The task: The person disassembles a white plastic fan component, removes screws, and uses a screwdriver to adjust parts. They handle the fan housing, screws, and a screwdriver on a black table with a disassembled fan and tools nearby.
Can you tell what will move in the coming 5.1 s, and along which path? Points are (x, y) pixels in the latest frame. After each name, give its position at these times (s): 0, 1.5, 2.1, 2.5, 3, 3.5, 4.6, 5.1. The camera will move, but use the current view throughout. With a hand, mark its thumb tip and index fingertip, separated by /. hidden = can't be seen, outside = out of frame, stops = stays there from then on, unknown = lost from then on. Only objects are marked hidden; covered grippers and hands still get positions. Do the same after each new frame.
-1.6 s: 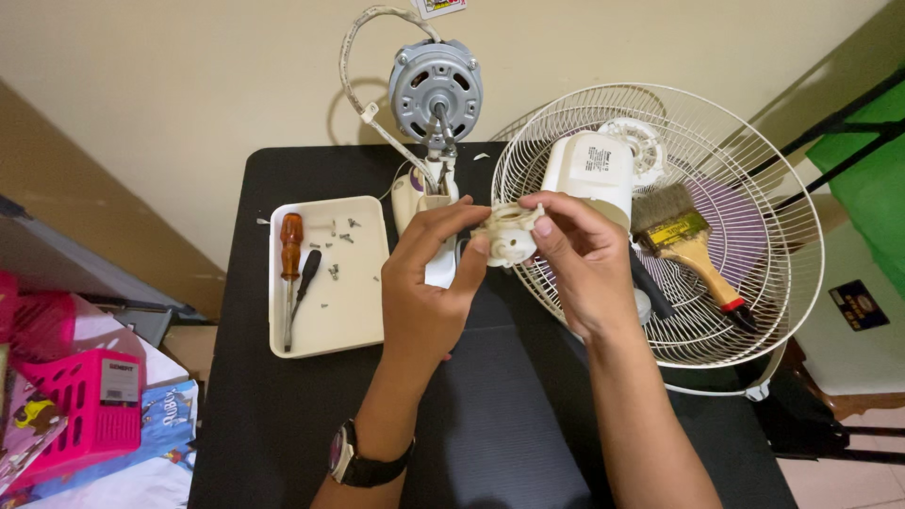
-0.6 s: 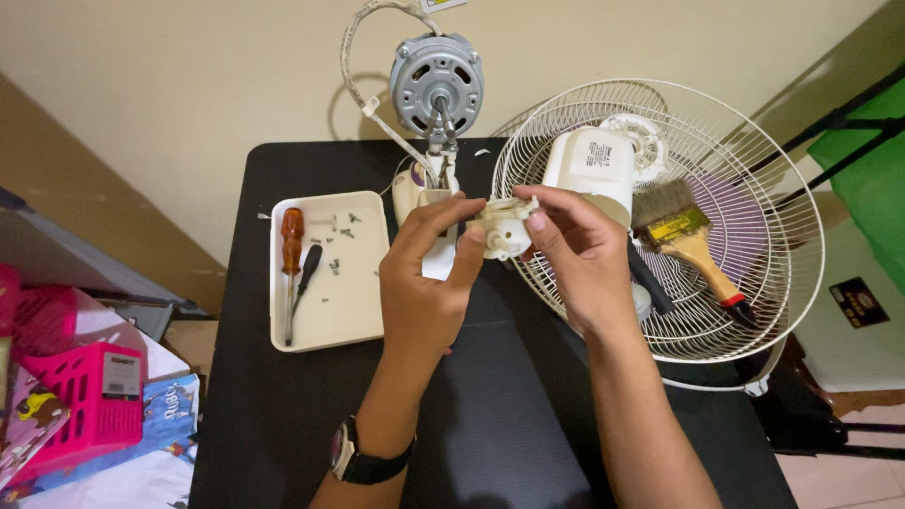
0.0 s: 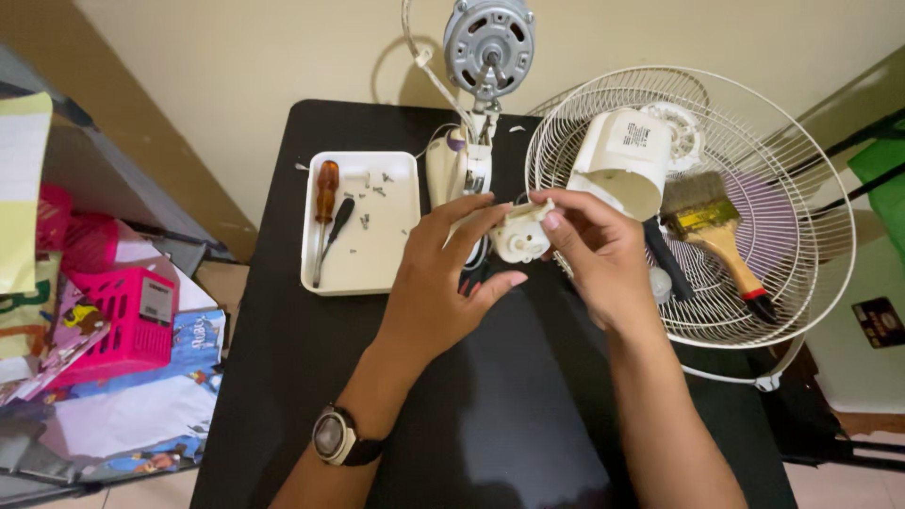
white plastic fan gearbox housing: (520, 233) (450, 258) (449, 261) (447, 261) (442, 257) (438, 248) (415, 126) (417, 125)
black and red handled screwdriver: (474, 263) (474, 263) (474, 263) (469, 285) (496, 249) (522, 221) (521, 168) (507, 170)
left hand: (521, 278)/(502, 209) (451, 282)/(436, 242) (450, 286)/(438, 243) (449, 283)/(435, 246) (447, 281)/(429, 241) (444, 275)/(427, 235) (427, 159)/(400, 108) (422, 161)/(404, 115)
right hand: (545, 218)/(535, 197) (490, 266)/(492, 238) (481, 269)/(489, 238) (490, 252)/(491, 231) (493, 250)/(499, 210) (522, 235)/(532, 194) (550, 206)/(545, 156) (545, 202)/(537, 159)

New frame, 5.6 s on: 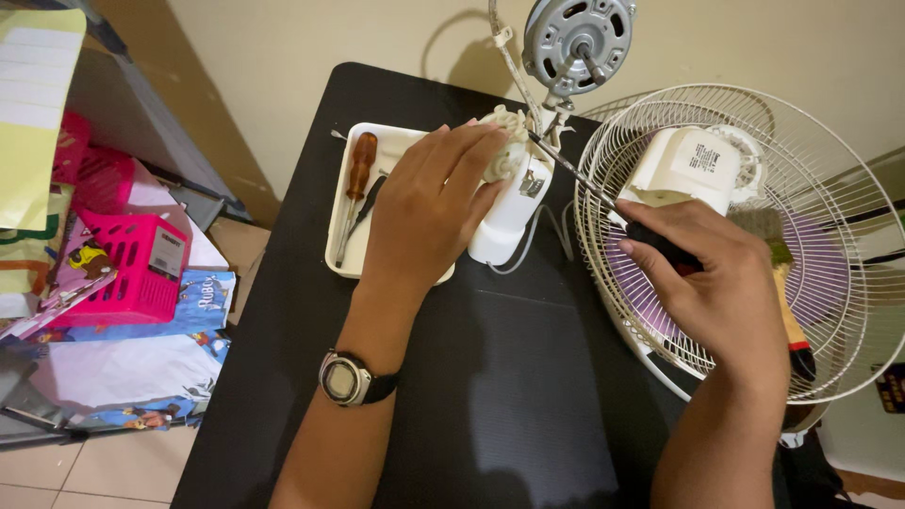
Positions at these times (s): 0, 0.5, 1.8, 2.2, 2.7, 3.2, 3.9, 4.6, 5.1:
white plastic fan gearbox housing: (503, 144) (504, 147) (501, 154) (440, 195) (415, 232) (418, 225) (414, 222) (408, 217) (408, 217)
black and red handled screwdriver: (628, 226) (631, 224) (625, 233) (588, 246) (548, 252) (544, 251) (596, 247) (622, 245) (628, 240)
small dark metal screw: hidden hidden (518, 148) (488, 168) (457, 188) (452, 192) (493, 178) (516, 184) (519, 175)
left hand: (504, 180)/(498, 133) (505, 184)/(497, 134) (503, 189)/(489, 129) (445, 220)/(427, 178) (422, 251)/(404, 214) (425, 247)/(404, 208) (464, 176)/(468, 150) (509, 174)/(518, 166) (503, 164)/(514, 159)
right hand: (622, 246)/(624, 203) (621, 248)/(622, 206) (632, 245)/(617, 214) (603, 255)/(589, 225) (573, 260)/(553, 229) (564, 263)/(546, 233) (610, 258)/(595, 229) (635, 263)/(619, 234) (637, 264)/(631, 230)

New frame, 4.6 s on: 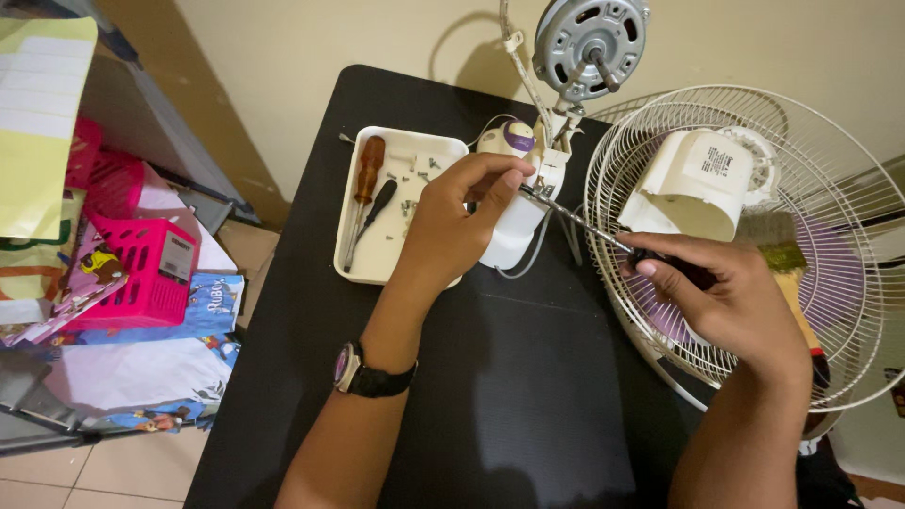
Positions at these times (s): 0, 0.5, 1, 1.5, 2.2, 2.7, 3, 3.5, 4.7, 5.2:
black and red handled screwdriver: (631, 252) (637, 247) (645, 242) (647, 245) (655, 240) (656, 241) (655, 241) (650, 241) (611, 233) (569, 241)
small dark metal screw: (523, 187) (526, 178) (528, 169) (532, 172) (538, 174) (539, 174) (538, 175) (535, 174) (501, 172) (461, 188)
left hand: (517, 177)/(526, 168) (511, 167)/(522, 161) (515, 166)/(526, 156) (526, 170)/(532, 162) (532, 172)/(537, 170) (533, 172)/(536, 166) (533, 171)/(537, 168) (530, 174)/(526, 165) (449, 196)/(444, 170) (442, 243)/(420, 189)
right hand: (642, 268)/(627, 238) (645, 269)/(640, 235) (653, 268)/(651, 235) (657, 269)/(655, 241) (659, 259)/(663, 235) (657, 260)/(665, 231) (656, 262)/(664, 234) (650, 261)/(657, 231) (611, 254)/(616, 221) (572, 264)/(574, 230)

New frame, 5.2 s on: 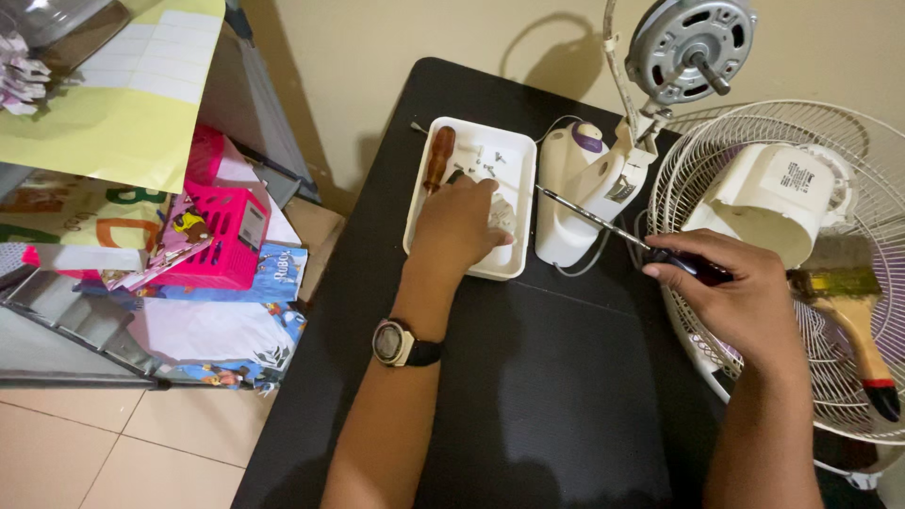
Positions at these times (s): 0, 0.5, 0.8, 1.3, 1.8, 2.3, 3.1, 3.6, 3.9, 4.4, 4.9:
white plastic fan gearbox housing: (501, 215) (501, 194) (539, 164) (624, 172) (626, 174) (623, 179) (626, 182) (630, 186) (629, 191) (619, 190) (528, 223)
black and red handled screwdriver: (648, 250) (656, 251) (693, 249) (742, 252) (726, 258) (720, 256) (726, 258) (733, 262) (738, 269) (740, 264) (709, 263)
small dark metal screw: (540, 188) (551, 187) (586, 176) (635, 163) (621, 173) (618, 175) (623, 176) (630, 183) (634, 193) (628, 178) (595, 182)
left hand: (508, 241)/(492, 187) (509, 219)/(505, 166) (549, 195)/(534, 118) (602, 203)/(622, 134) (595, 208)/(623, 143) (596, 212)/(624, 151) (603, 208)/(634, 154) (599, 196)/(640, 163) (603, 202)/(642, 170) (611, 224)/(641, 158) (538, 247)/(530, 192)
right hand: (648, 274)/(654, 240) (655, 273)/(659, 239) (692, 270)/(701, 235) (743, 278)/(750, 243) (732, 275)/(733, 244) (730, 274)/(729, 246) (735, 275)/(732, 246) (739, 279)/(740, 249) (738, 296)/(766, 255) (743, 289)/(768, 255) (715, 291)/(736, 257)

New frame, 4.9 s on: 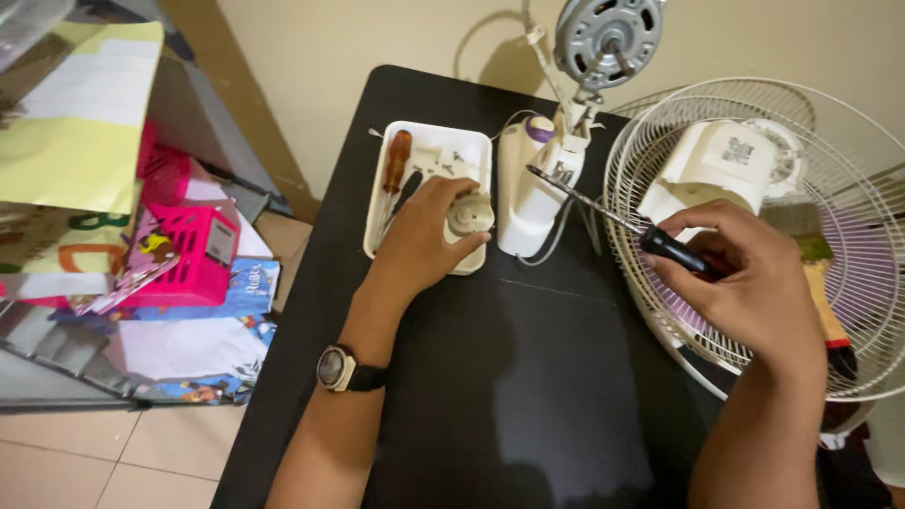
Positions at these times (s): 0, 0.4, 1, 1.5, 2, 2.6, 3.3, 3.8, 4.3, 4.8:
white plastic fan gearbox housing: (471, 213) (453, 218) stops
black and red handled screwdriver: (645, 236) (623, 235) (615, 233) (618, 232) (616, 232) (637, 226) (644, 226) stops
small dark metal screw: (532, 168) (510, 171) (509, 169) (512, 165) (509, 165) (513, 180) (516, 182) (514, 184) (517, 187) (520, 190)
left hand: (487, 237)/(473, 184) (468, 235)/(449, 189) (477, 218)/(470, 174) (503, 179)/(504, 165) (502, 176)/(503, 170) (494, 178)/(491, 170) (503, 183)/(499, 179) (504, 186)/(500, 182) (505, 186)/(502, 180) (511, 193)/(506, 186)
right hand: (653, 262)/(668, 227) (631, 260)/(642, 226) (622, 255)/(632, 224) (624, 252)/(633, 218) (623, 252)/(631, 221) (650, 245)/(658, 218) (655, 244)/(663, 213) (653, 243)/(661, 218) (656, 246)/(662, 218) (659, 248)/(670, 224)

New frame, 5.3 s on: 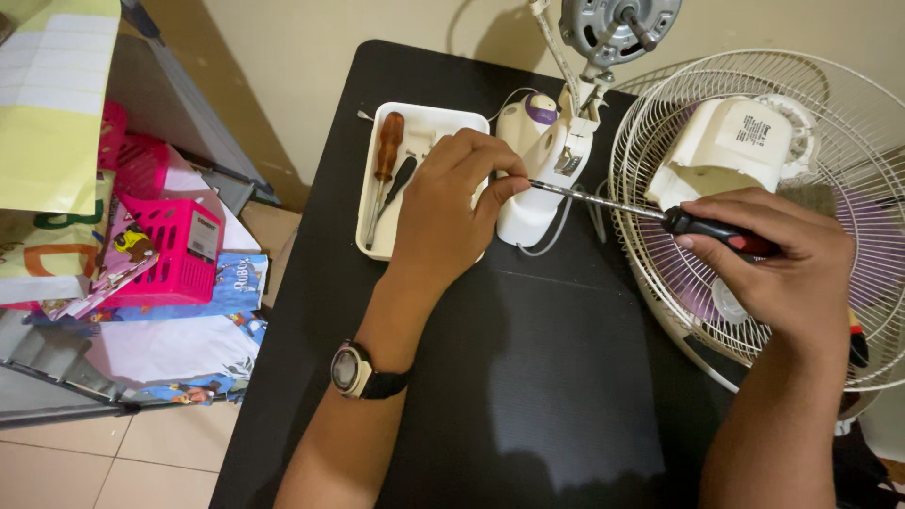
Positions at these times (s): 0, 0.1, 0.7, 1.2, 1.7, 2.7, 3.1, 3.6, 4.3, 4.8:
white plastic fan gearbox housing: hidden hidden hidden (458, 214) (463, 213) (495, 171) (602, 160) (617, 159) (608, 169) (606, 175)
black and red handled screwdriver: (669, 218) (670, 219) (666, 216) (654, 213) (652, 216) (683, 216) (783, 237) (788, 239) (769, 236) (765, 234)
small dark metal screw: (530, 181) (532, 185) (527, 175) (527, 177) (525, 180) (547, 170) (639, 161) (635, 160) (622, 155) (624, 160)
left hand: (529, 181)/(517, 174) (530, 184)/(518, 177) (529, 180)/(524, 162) (476, 223)/(453, 174) (479, 229)/(457, 175) (510, 205)/(507, 127) (609, 201)/(635, 127) (614, 201)/(649, 127) (603, 200)/(641, 136) (603, 198)/(643, 142)
right hand: (678, 236)/(692, 208) (683, 242)/(696, 208) (676, 237)/(690, 209) (664, 232)/(674, 205) (660, 236)/(669, 204) (703, 238)/(716, 203) (809, 256)/(833, 225) (814, 259)/(839, 225) (801, 248)/(813, 221) (794, 245)/(804, 225)

